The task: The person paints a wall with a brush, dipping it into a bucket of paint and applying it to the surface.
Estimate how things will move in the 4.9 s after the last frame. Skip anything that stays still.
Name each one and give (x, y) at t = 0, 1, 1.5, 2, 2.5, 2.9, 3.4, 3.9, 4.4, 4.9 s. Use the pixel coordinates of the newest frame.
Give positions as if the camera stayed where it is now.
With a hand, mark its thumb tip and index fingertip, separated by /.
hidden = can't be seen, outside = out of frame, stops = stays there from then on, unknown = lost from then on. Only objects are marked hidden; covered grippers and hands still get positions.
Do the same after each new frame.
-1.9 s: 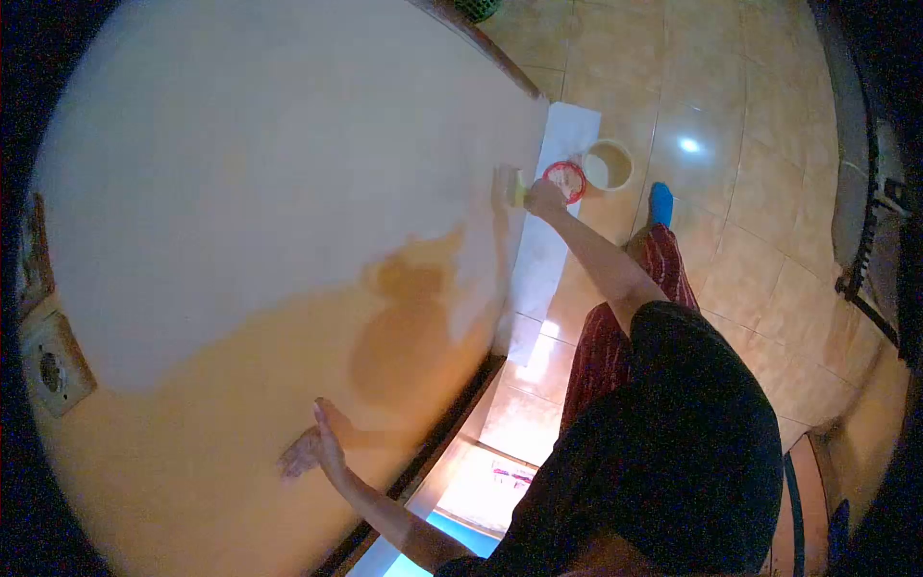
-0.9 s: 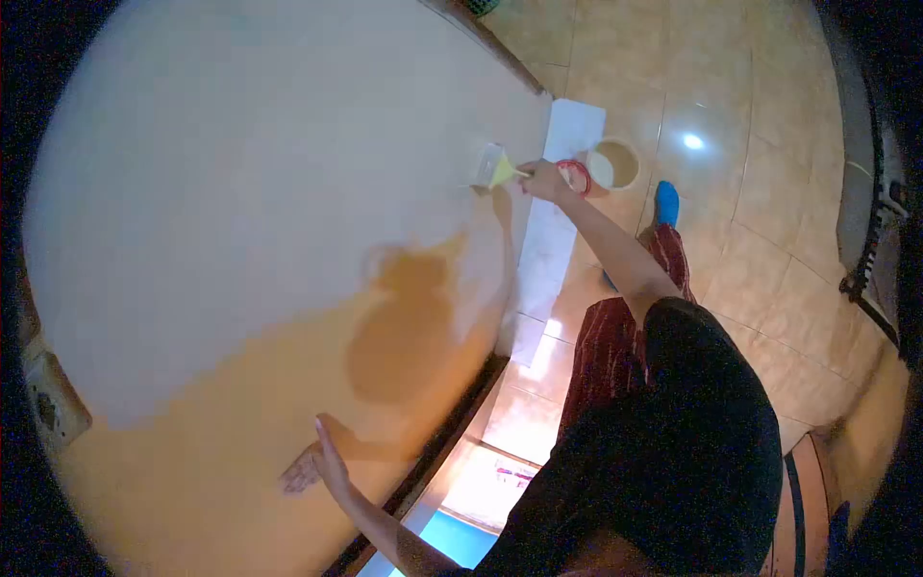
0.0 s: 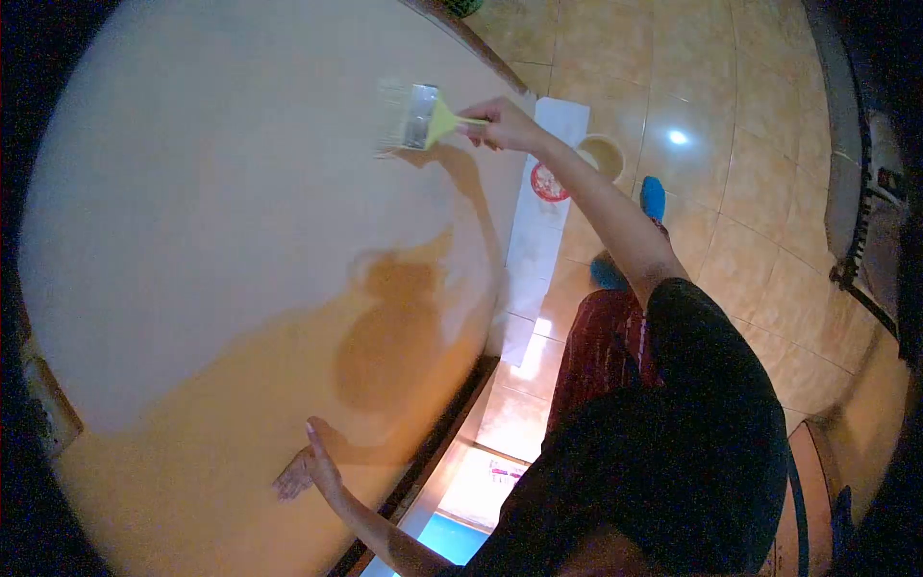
wide paintbrush with yellow handle: (431, 118) (459, 163) (452, 164) (502, 156) (467, 153) (350, 261) (510, 203) (380, 323) (463, 231) (466, 202)
right hand: (463, 128)/(455, 123) (485, 182)/(489, 173) (480, 175)/(476, 163) (517, 165)/(518, 163) (473, 176)/(479, 177) (412, 273)/(399, 253) (515, 218)/(518, 216) (419, 344)/(414, 316) (487, 248)/(484, 235) (472, 234)/(476, 228)

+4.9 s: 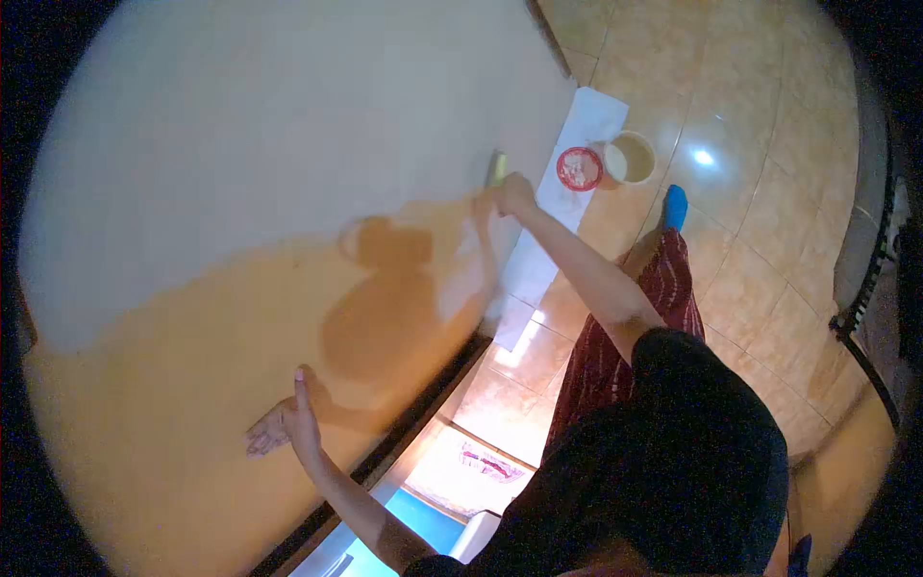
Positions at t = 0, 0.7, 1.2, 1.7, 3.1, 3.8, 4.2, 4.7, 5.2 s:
wide paintbrush with yellow handle: (496, 170) (442, 196) (505, 193) (345, 255) (458, 196) (459, 187) (473, 161) (575, 30) (447, 285)
left hand: (299, 375)/(288, 381) (302, 376)/(293, 390) (307, 374)/(297, 393) (303, 375)/(301, 397) (307, 376)/(294, 394) (308, 374)/(303, 387) (311, 376)/(307, 399) (311, 375)/(310, 404) (316, 376)/(306, 387)
right hand: (497, 204)/(502, 198) (475, 222)/(465, 203) (507, 215)/(508, 216) (407, 296)/(392, 263) (493, 220)/(487, 201) (506, 216)/(489, 191) (520, 189)/(502, 162) (582, 70)/(589, 61) (492, 292)/(480, 268)

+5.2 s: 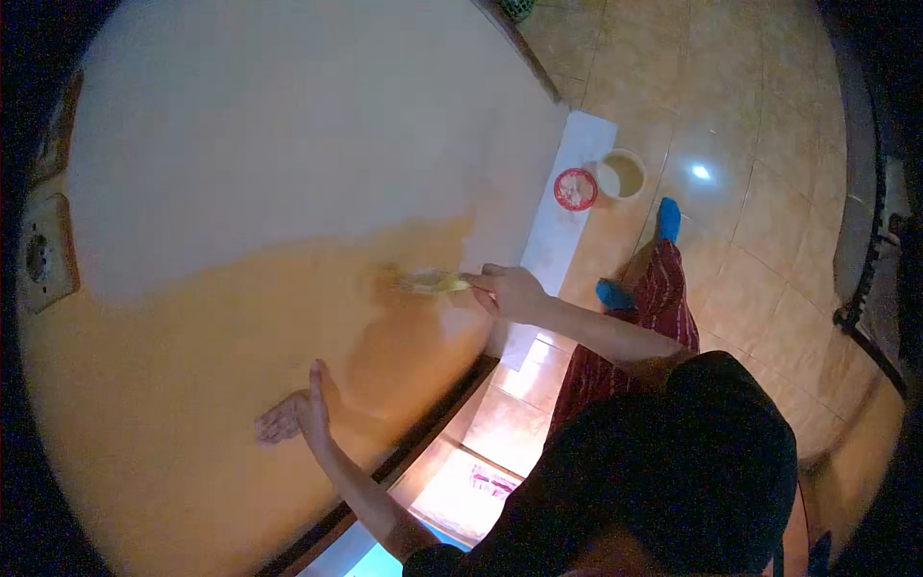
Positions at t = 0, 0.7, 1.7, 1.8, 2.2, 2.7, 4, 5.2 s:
wide paintbrush with yellow handle: (437, 283) (420, 145) (411, 123) (402, 181) (409, 253) (456, 220) (427, 204) (482, 220)
left hand: (317, 368)/(309, 383) (324, 368)/(316, 397) (323, 366)/(326, 398) (318, 365)/(317, 392) (326, 370)/(314, 386) (327, 368)/(305, 385) (320, 369)/(311, 389) (319, 370)/(316, 383)
right hand: (478, 287)/(467, 267) (466, 179)/(462, 156) (463, 165)/(458, 141) (443, 223)/(435, 195) (465, 282)/(438, 260) (489, 244)/(464, 225) (474, 235)/(445, 213) (511, 244)/(489, 227)

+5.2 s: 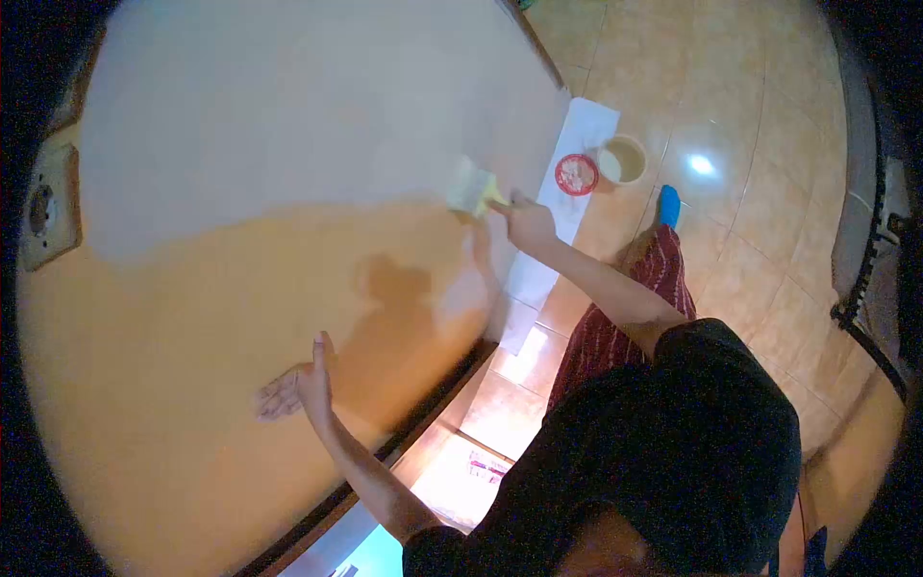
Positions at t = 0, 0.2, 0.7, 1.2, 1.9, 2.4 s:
wide paintbrush with yellow handle: (483, 193) (503, 195) (407, 142) (510, 174) (471, 150) (446, 152)
right hand: (511, 217)/(490, 200) (521, 215)/(505, 202) (467, 172)/(439, 154) (528, 194)/(522, 181) (496, 163)/(492, 153) (474, 173)/(468, 158)

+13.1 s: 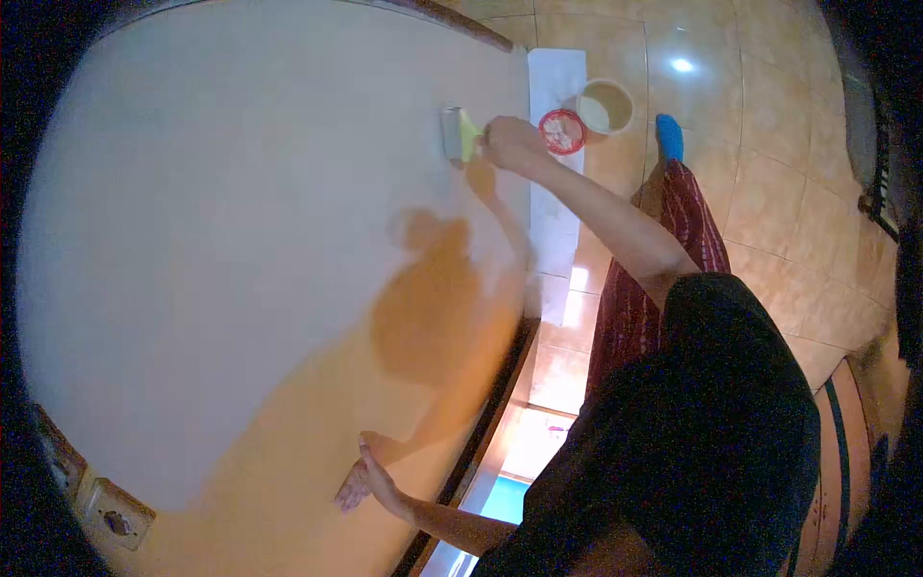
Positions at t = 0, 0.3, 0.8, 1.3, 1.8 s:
wide paintbrush with yellow handle: (463, 136) (322, 153) (474, 138) (412, 82) (446, 82)
right hand: (482, 144)/(495, 146) (384, 154)/(387, 143) (491, 145)/(494, 138) (437, 80)/(448, 79) (471, 84)/(462, 81)

